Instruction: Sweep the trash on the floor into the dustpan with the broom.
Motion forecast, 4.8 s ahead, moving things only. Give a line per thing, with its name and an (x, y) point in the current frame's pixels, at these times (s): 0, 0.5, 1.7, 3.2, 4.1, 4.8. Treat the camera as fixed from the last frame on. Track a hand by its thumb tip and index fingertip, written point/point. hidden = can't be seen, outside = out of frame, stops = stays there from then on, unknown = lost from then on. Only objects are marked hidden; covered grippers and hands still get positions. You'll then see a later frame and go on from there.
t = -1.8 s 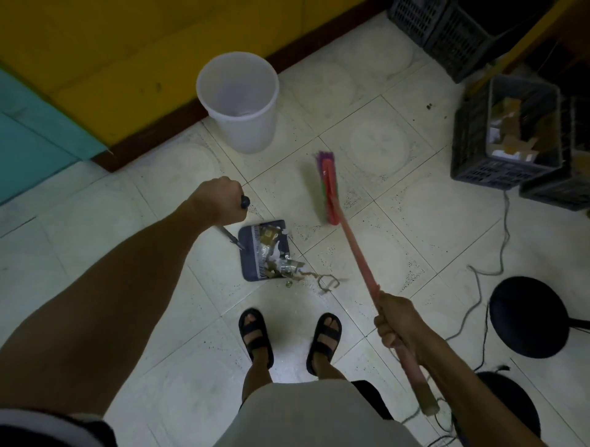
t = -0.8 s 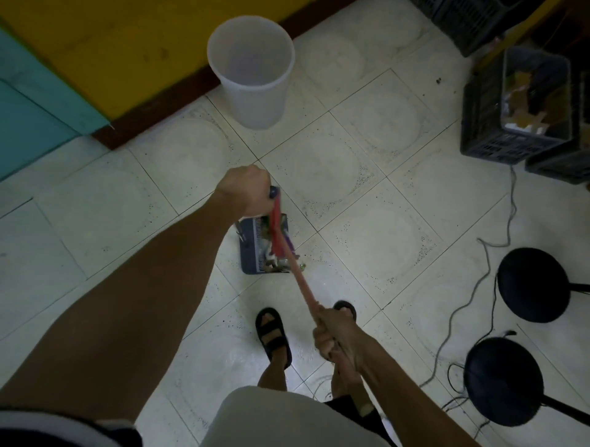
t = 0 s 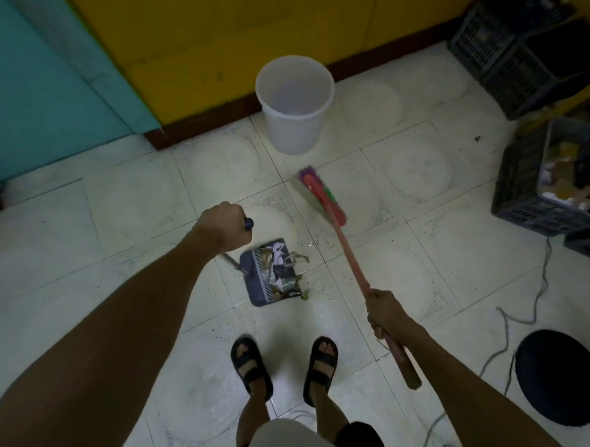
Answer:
pink-handled red broom: (348, 253) (306, 300) (350, 261) (329, 350) (309, 302) (295, 305)
dark blue long-handled dustpan: (256, 274) (250, 275) (257, 277) (204, 327) (213, 318) (236, 301)
pile of paper and wrapper trash: (279, 270) (272, 273) (278, 273) (227, 326) (236, 312) (256, 295)
left hand: (247, 222)/(234, 232) (255, 221)/(242, 230) (259, 227)/(248, 231) (209, 270)/(193, 277) (201, 261)/(187, 272) (221, 253)/(208, 265)
right hand: (371, 295)/(366, 306) (340, 355)/(340, 371) (377, 303)/(372, 313) (343, 399)/(338, 412) (342, 347)/(338, 364) (325, 349)/(319, 365)

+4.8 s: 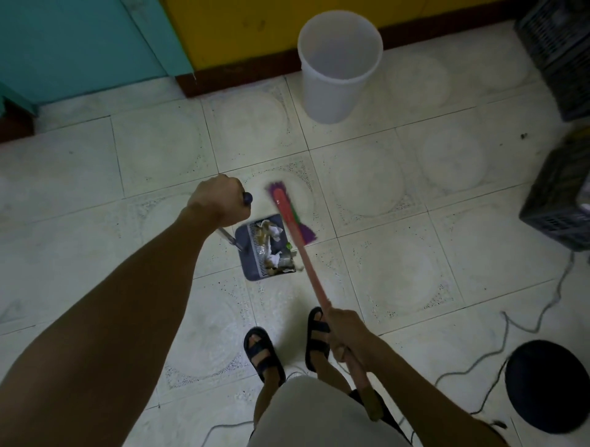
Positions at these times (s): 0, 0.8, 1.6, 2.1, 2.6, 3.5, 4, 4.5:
pink-handled red broom: (308, 265) (331, 264) (284, 288) (318, 269) (279, 288) (280, 290) (283, 292) (241, 290)
dark blue long-handled dustpan: (253, 249) (247, 253) (232, 253) (213, 263) (199, 269) (195, 276) (181, 277) (168, 276)
pile of paper and wrapper trash: (273, 247) (268, 252) (251, 254) (238, 261) (223, 266) (220, 273) (203, 274) (191, 273)
left hand: (245, 199)/(232, 208) (231, 204)/(215, 215) (226, 204)/(212, 213) (181, 209)/(168, 219) (174, 217)/(157, 232) (169, 227)/(152, 242) (148, 223)/(134, 235) (144, 218)/(127, 233)
right hand: (331, 312)/(322, 325) (369, 324)/(366, 339) (309, 331)/(310, 343) (354, 329)/(351, 344) (301, 332)/(295, 345) (317, 351)/(313, 371) (311, 342)/(309, 362) (279, 357)/(279, 375)

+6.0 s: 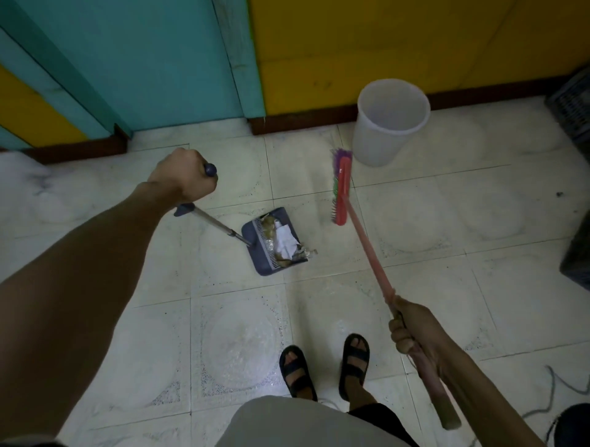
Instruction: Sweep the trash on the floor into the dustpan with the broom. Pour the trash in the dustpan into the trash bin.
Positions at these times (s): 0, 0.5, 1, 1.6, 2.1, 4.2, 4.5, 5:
pink-handled red broom: (368, 248) (387, 260) (462, 177) (511, 57) (517, 23) (534, 41) (538, 36) (540, 39)
dark blue long-handled dustpan: (260, 243) (286, 198) (427, 47) outside outside outside outside outside
pile of paper and wrapper trash: (283, 240) (312, 193) (453, 48) outside outside (390, 128) stops
left hand: (210, 172)/(196, 186) (210, 82)/(193, 107) outside outside outside outside outside outside
right hand: (392, 295)/(397, 311) (407, 298)/(412, 307) (474, 204)/(481, 199) (510, 93)/(511, 89) (524, 45)/(526, 39) (534, 71)/(535, 64) (539, 64)/(540, 57) (542, 66)/(548, 58)

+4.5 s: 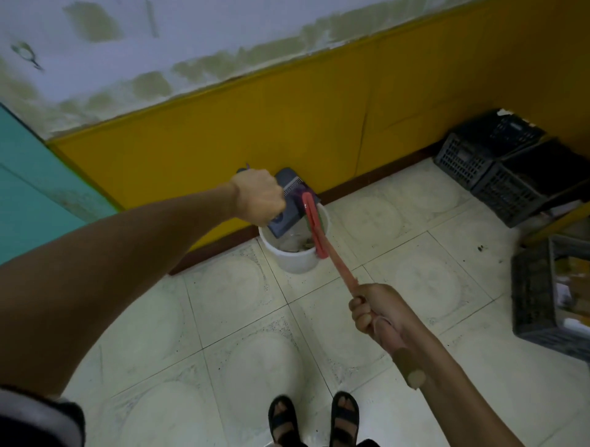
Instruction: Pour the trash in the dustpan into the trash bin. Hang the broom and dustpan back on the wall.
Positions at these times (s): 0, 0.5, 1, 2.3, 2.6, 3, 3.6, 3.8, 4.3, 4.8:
pink-handled red broom: (341, 267) (343, 272) (346, 273) (329, 398) (323, 368) (334, 347) (339, 347) (317, 348) (275, 321) (268, 319)
dark blue long-handled dustpan: (288, 198) (286, 212) (298, 213) (216, 392) (251, 394) (297, 384) (291, 381) (284, 385) (270, 387) (275, 374)
left hand: (272, 207)/(257, 207) (267, 209)/(254, 209) (274, 212)/(264, 213) (228, 289)/(205, 300) (261, 336)/(250, 337) (272, 352)/(271, 351) (293, 345)/(282, 319) (290, 346)/(267, 307) (279, 342)/(283, 336) (282, 341)/(276, 328)
right hand: (353, 297)/(349, 295) (356, 300)/(355, 298) (358, 301)/(357, 298) (343, 431)/(345, 396) (335, 391)/(322, 371) (334, 351)/(334, 347) (336, 343)/(333, 332) (321, 318)/(320, 319) (276, 306)/(283, 321) (257, 302)/(265, 316)

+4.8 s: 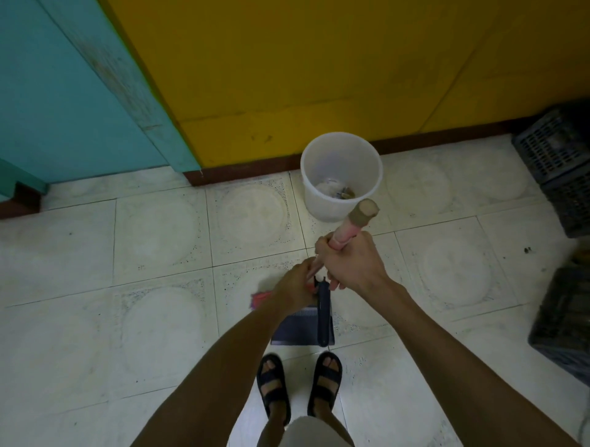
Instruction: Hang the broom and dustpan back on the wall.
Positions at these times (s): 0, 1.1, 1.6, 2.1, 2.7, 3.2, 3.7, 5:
pink-handled red broom: (319, 263) (334, 261) (338, 261) (327, 270) (330, 265) (326, 252) (281, 169) outside
dark blue long-handled dustpan: (306, 320) hidden (305, 328) (310, 330) (311, 344) (313, 340) (285, 305) (133, 111)
right hand: (320, 241)/(325, 260) (324, 256)/(327, 262) (323, 264)/(333, 284) (325, 253)/(342, 271) (352, 259)/(350, 254) (361, 211)/(346, 224) (288, 45)/outside outside

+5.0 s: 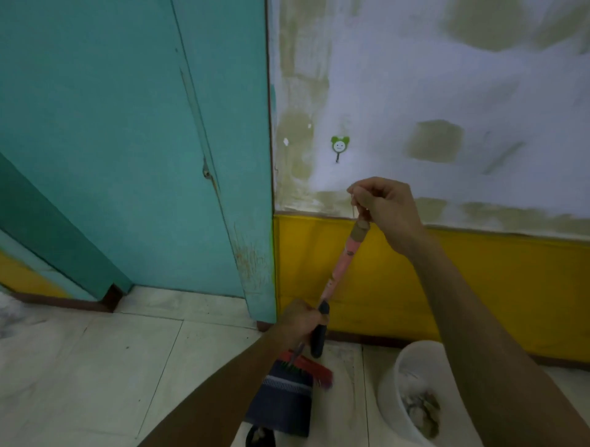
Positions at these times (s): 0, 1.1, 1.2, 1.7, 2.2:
pink-handled red broom: (332, 284) (327, 240) (326, 241) (318, 249) (320, 246)
dark blue long-handled dustpan: (284, 390) (296, 324) (296, 325) (294, 336) (305, 330)
left hand: (331, 320)/(324, 323) (329, 280)/(323, 282) (328, 280)/(323, 284) (320, 280)/(319, 280) (318, 278)/(321, 274)
right hand: (358, 189)/(350, 195) (340, 164)/(337, 165) (339, 165)/(336, 169) (340, 205)/(334, 204) (344, 220)/(337, 221)

